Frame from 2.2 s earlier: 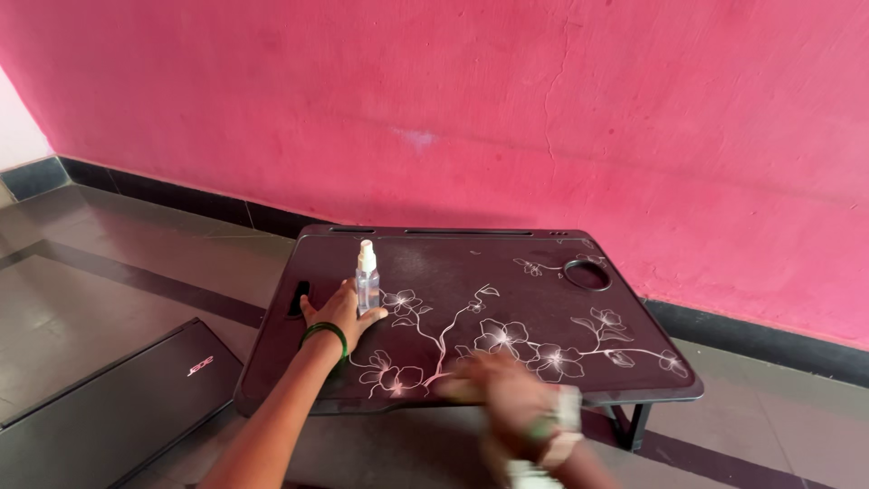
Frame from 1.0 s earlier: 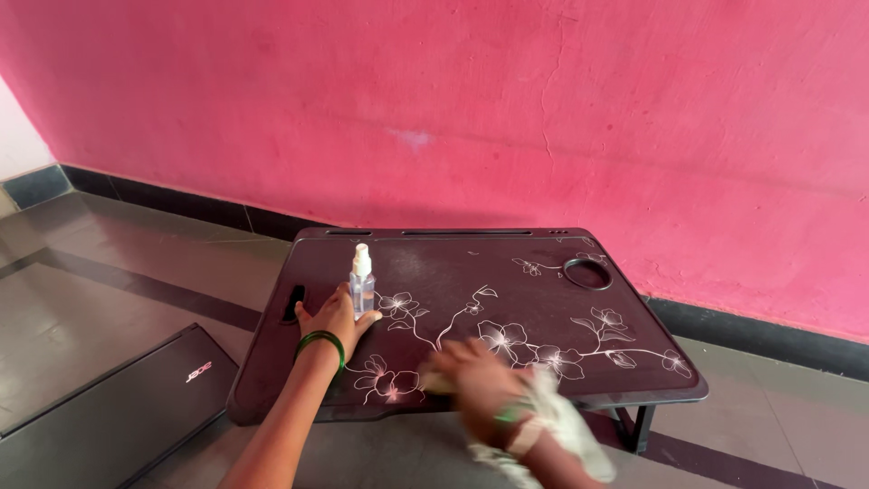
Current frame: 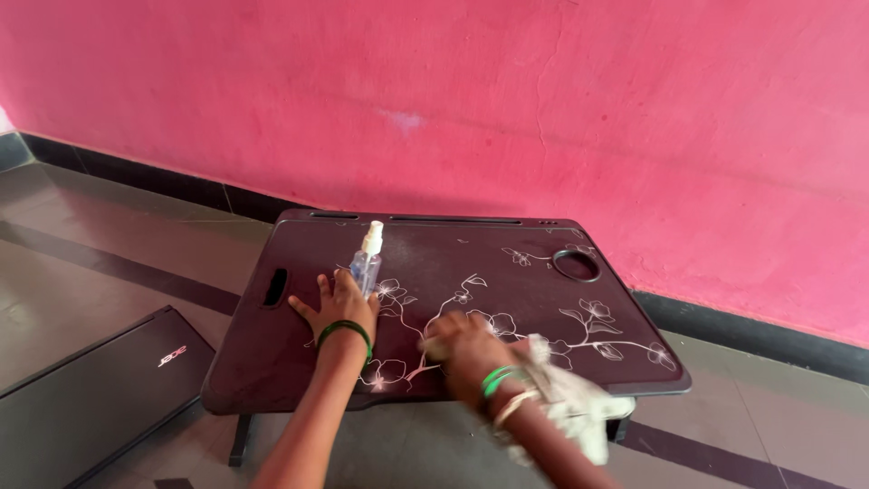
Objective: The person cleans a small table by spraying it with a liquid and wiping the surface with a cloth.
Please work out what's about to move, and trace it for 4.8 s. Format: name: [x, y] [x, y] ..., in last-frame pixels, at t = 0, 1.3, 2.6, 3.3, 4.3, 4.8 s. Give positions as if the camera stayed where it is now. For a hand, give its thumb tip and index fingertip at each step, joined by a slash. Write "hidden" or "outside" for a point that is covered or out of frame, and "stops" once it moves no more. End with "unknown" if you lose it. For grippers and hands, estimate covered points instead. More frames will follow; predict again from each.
small clear spray bottle with white nozzle: [367, 262] [363, 262] [364, 261] [349, 256] [353, 260] [359, 259]
off-white and brown cloth: [559, 405] [558, 335] [609, 296] [611, 281] [550, 346] [560, 334]
left hand: [373, 296]/[339, 274] [375, 294]/[335, 269] [366, 292]/[332, 269] [362, 286]/[325, 267] [369, 286]/[336, 270] [373, 283]/[339, 224]
right hand: [474, 364]/[443, 344] [520, 261]/[505, 239] [544, 228]/[549, 221] [542, 236]/[530, 223] [496, 293]/[485, 272] [450, 262]/[435, 256]

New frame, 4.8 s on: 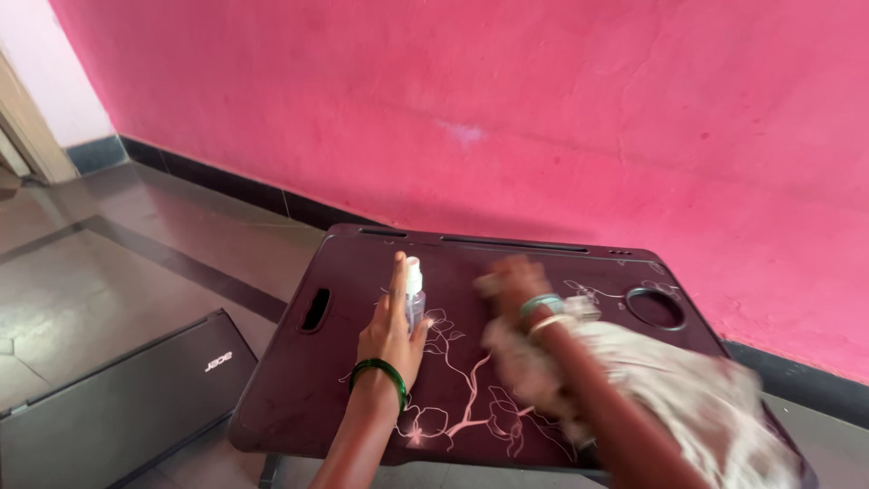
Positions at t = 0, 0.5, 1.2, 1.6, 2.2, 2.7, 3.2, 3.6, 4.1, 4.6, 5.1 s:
small clear spray bottle with white nozzle: [413, 295] [407, 300] [374, 322] [342, 303] [208, 357] [242, 380] [242, 368] [243, 370] [228, 370] stops
off-white and brown cloth: [638, 394] [722, 434] [715, 447] [704, 447] [675, 429] [468, 389] [618, 357] [544, 332] [429, 354] [469, 290] [439, 327]
left hand: [426, 322]/[394, 255] [425, 323]/[399, 254] [378, 342]/[377, 271] [333, 340]/[357, 268] [242, 374]/[202, 315] [263, 385]/[238, 350] [251, 374]/[235, 341] [249, 371]/[232, 336] [235, 375]/[220, 340] [229, 376]/[219, 337] [225, 372]/[216, 331]
right hand: [508, 297]/[492, 288] [604, 373]/[572, 335] [607, 356]/[603, 331] [607, 357]/[600, 327] [611, 338]/[620, 316] [299, 357]/[298, 328] [563, 293]/[580, 271] [434, 274]/[444, 257] [301, 397]/[254, 385] [362, 249]/[336, 230] [318, 340]/[278, 326]

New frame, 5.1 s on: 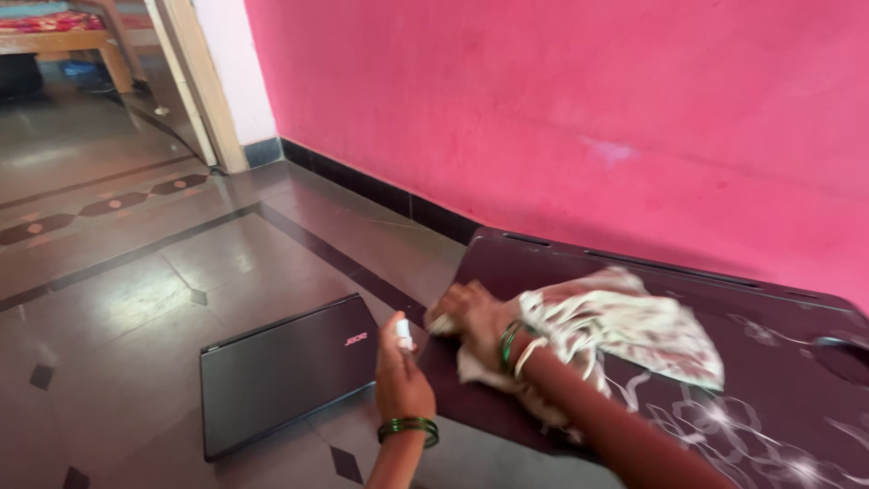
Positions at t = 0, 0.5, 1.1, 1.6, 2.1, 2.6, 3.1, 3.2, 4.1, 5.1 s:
small clear spray bottle with white nozzle: [405, 341] [413, 352] [406, 345] [415, 353] [417, 345] [395, 352] [403, 358] [415, 357] [419, 347] [429, 333]
off-white and brown cloth: [597, 337] [745, 447] [645, 392] [636, 389] [831, 455] [628, 396] outside outside [715, 357] [571, 318]
left hand: [402, 346]/[399, 309] [428, 351]/[411, 325] [422, 340]/[403, 319] [425, 338]/[417, 331] [432, 344]/[418, 328] [412, 340]/[406, 324] [432, 350]/[425, 294] [437, 341]/[432, 295] [434, 342]/[438, 326] [437, 329]/[431, 313]
right hand: [473, 332]/[439, 314] outside/[630, 448] [499, 380]/[466, 349] [458, 449]/[437, 428] outside [450, 426]/[422, 408] outside outside [561, 322]/[552, 283] [489, 334]/[462, 313]

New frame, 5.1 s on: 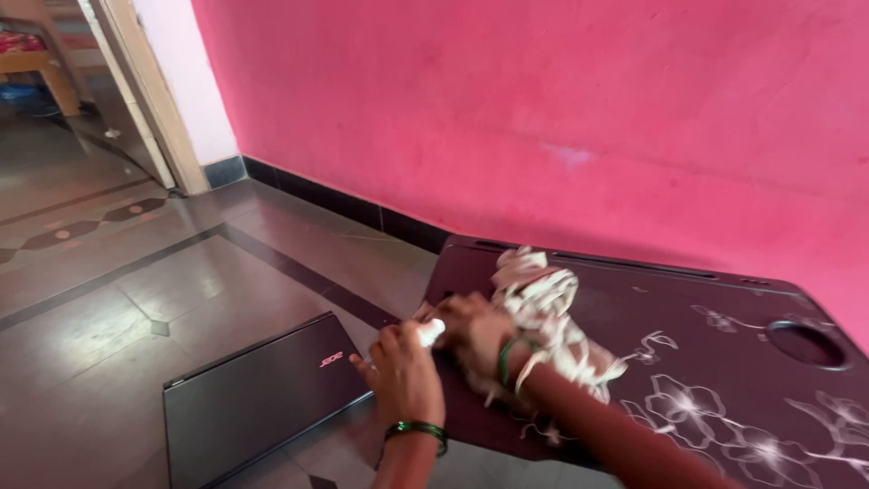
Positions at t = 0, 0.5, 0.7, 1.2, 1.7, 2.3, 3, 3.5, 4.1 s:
small clear spray bottle with white nozzle: [405, 349] [409, 346] [410, 350] [406, 345] [417, 344] [410, 345] [461, 326] [463, 328] [458, 323]
off-white and brown cloth: [540, 326] [557, 297] [530, 308] [526, 277] [526, 287] [814, 346] [657, 445] [808, 465] [511, 443]
left hand: [412, 344]/[406, 328] [425, 343]/[414, 331] [425, 345]/[413, 331] [423, 346]/[413, 328] [434, 340]/[428, 334] [428, 344]/[422, 331] [480, 335]/[449, 312] [486, 347]/[463, 335] [477, 338]/[446, 324]
right hand: [463, 346]/[436, 326] [478, 299]/[458, 282] [457, 333]/[434, 323] [461, 273]/[438, 263] [456, 303]/[430, 289] [696, 308]/[699, 265] [499, 384]/[486, 336] [817, 384]/[815, 340] [476, 343]/[480, 304]

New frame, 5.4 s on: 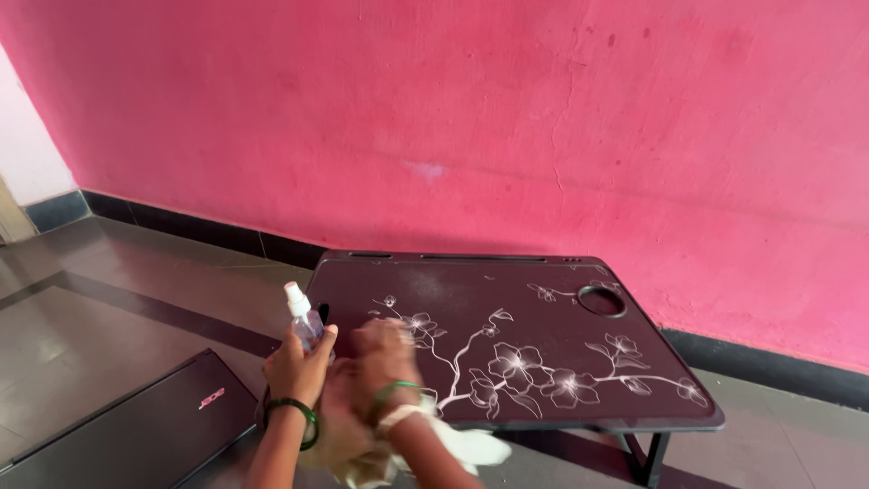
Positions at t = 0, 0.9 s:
small clear spray bottle with white nozzle: [306, 321] [323, 326]
off-white and brown cloth: [394, 428] [551, 394]
right hand: [369, 378]/[379, 352] [542, 336]/[552, 328]

